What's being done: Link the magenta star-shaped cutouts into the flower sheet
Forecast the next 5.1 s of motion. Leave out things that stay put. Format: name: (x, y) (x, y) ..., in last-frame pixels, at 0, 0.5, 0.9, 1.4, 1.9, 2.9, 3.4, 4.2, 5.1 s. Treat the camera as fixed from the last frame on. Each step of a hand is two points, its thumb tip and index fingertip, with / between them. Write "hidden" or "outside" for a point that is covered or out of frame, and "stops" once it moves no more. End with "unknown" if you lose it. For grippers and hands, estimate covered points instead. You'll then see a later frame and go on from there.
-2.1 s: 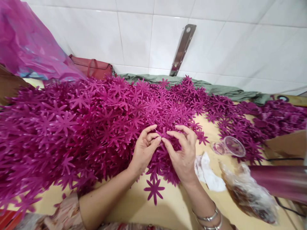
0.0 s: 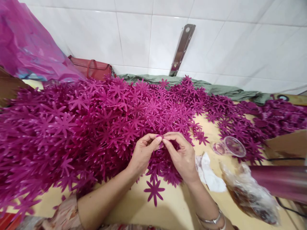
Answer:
small stack of magenta star cutouts: (161, 138) (158, 132) (157, 130) (167, 137) (160, 130) (162, 134) (161, 137) (162, 138) (164, 138)
left hand: (161, 138)/(161, 140) (155, 132)/(153, 134) (156, 133)/(153, 125) (165, 140)/(165, 138) (158, 136)/(158, 126) (159, 136)/(155, 129) (162, 138)/(162, 135) (162, 137)/(161, 140) (166, 142)/(163, 133)
right hand: (165, 140)/(163, 140) (185, 132)/(182, 133) (183, 131)/(179, 131) (165, 140)/(171, 146) (193, 134)/(184, 135) (165, 139)/(168, 133) (166, 140)/(163, 137) (163, 140)/(163, 136) (167, 139)/(167, 142)

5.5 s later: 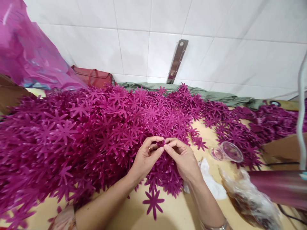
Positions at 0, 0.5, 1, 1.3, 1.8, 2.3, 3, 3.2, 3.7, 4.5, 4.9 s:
small stack of magenta star cutouts: (162, 144) (166, 141) (160, 140) (161, 141) (164, 140) (166, 143) (168, 146) (170, 151) (183, 139) (167, 146) (162, 144)
left hand: (164, 148)/(163, 141) (159, 143)/(158, 143) (157, 140)/(154, 134) (159, 142)/(154, 133) (157, 139)/(157, 136) (163, 150)/(159, 134) (165, 150)/(166, 140) (166, 150)/(167, 149) (154, 148)/(160, 140) (166, 149)/(163, 138) (161, 143)/(160, 145)
right hand: (165, 147)/(166, 149) (174, 141)/(175, 144) (183, 137)/(177, 135) (177, 140)/(181, 131) (177, 140)/(177, 134) unknown

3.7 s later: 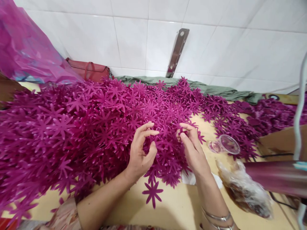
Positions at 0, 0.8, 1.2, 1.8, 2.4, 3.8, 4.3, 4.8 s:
small stack of magenta star cutouts: (181, 132) (166, 139) (161, 138) (161, 139) (164, 142) (167, 132) (163, 137) (173, 138)
left hand: (152, 142)/(158, 134) (164, 143)/(162, 132) (160, 137)/(159, 139) (160, 138)/(160, 139) (163, 140)/(163, 140) (158, 135)/(158, 130) (160, 138)/(160, 139) (153, 134)/(154, 129)
right hand: (180, 134)/(179, 126) (166, 138)/(165, 143) (168, 141)/(171, 132) (163, 141)/(164, 136) (167, 139)/(169, 136) (173, 135)/(176, 129) (164, 141)/(168, 137) (174, 136)/(173, 136)

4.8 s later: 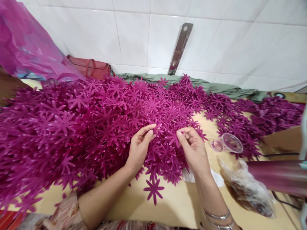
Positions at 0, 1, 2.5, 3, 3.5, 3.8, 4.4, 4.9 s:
small stack of magenta star cutouts: (175, 136) (166, 136) (165, 138) (157, 134) (163, 134) stops
left hand: (155, 131)/(156, 126) (165, 139)/(162, 130) (167, 141)/(166, 140) (155, 134)/(154, 136) (160, 134)/(155, 129) (165, 139)/(158, 132) (155, 131)/(156, 131) (158, 133)/(155, 129)
right hand: (176, 134)/(175, 134) (169, 135)/(168, 139) (165, 139)/(168, 142) (188, 130)/(186, 132) (178, 133)/(179, 126) (176, 133)/(177, 130) (175, 133)/(173, 136) (175, 133)/(174, 128)

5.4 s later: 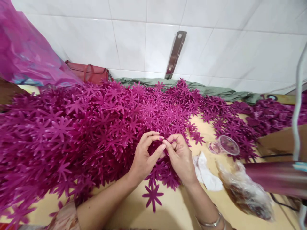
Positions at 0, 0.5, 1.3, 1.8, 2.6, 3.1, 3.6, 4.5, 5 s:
small stack of magenta star cutouts: (163, 139) (165, 146) (163, 140) (163, 137) hidden hidden hidden hidden hidden
single magenta star cutout: (153, 195) (153, 195) (153, 195) (153, 195) (150, 177) hidden hidden hidden hidden
large heap of magenta star cutouts: (95, 136) (95, 136) (95, 136) (95, 136) (101, 135) (102, 135) (100, 134) (103, 133) (99, 131)
left hand: (162, 146)/(163, 140) (165, 147)/(165, 145) (159, 141)/(159, 140) (155, 137)/(153, 131) (149, 162)/(160, 153) (146, 158)/(154, 141) (159, 170)/(164, 164) (136, 147)/(135, 138) (149, 148)/(154, 139)
right hand: (164, 140)/(166, 141) (165, 140)/(164, 141) (168, 139)/(165, 136) (177, 138)/(173, 133) (167, 169)/(160, 164) (173, 156)/(177, 135) (165, 142)/(159, 132) (163, 130)/(172, 118) (138, 161)/(134, 153)

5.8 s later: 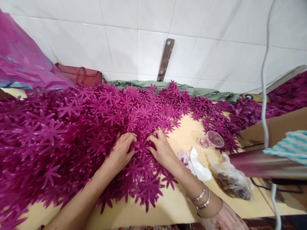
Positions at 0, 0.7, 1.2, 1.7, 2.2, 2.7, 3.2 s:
left hand: (131, 146)/(136, 143) (142, 154)/(148, 139) (162, 128)/(166, 120) (136, 116)/(142, 115) (125, 143)/(126, 139) (119, 151)/(115, 145) (113, 151)/(114, 142)
right hand: (150, 146)/(146, 140) (184, 123)/(184, 113) (199, 102)/(200, 105) (188, 113)/(182, 108) (150, 141)/(144, 140) (169, 130)/(166, 122) (160, 145)/(151, 136)

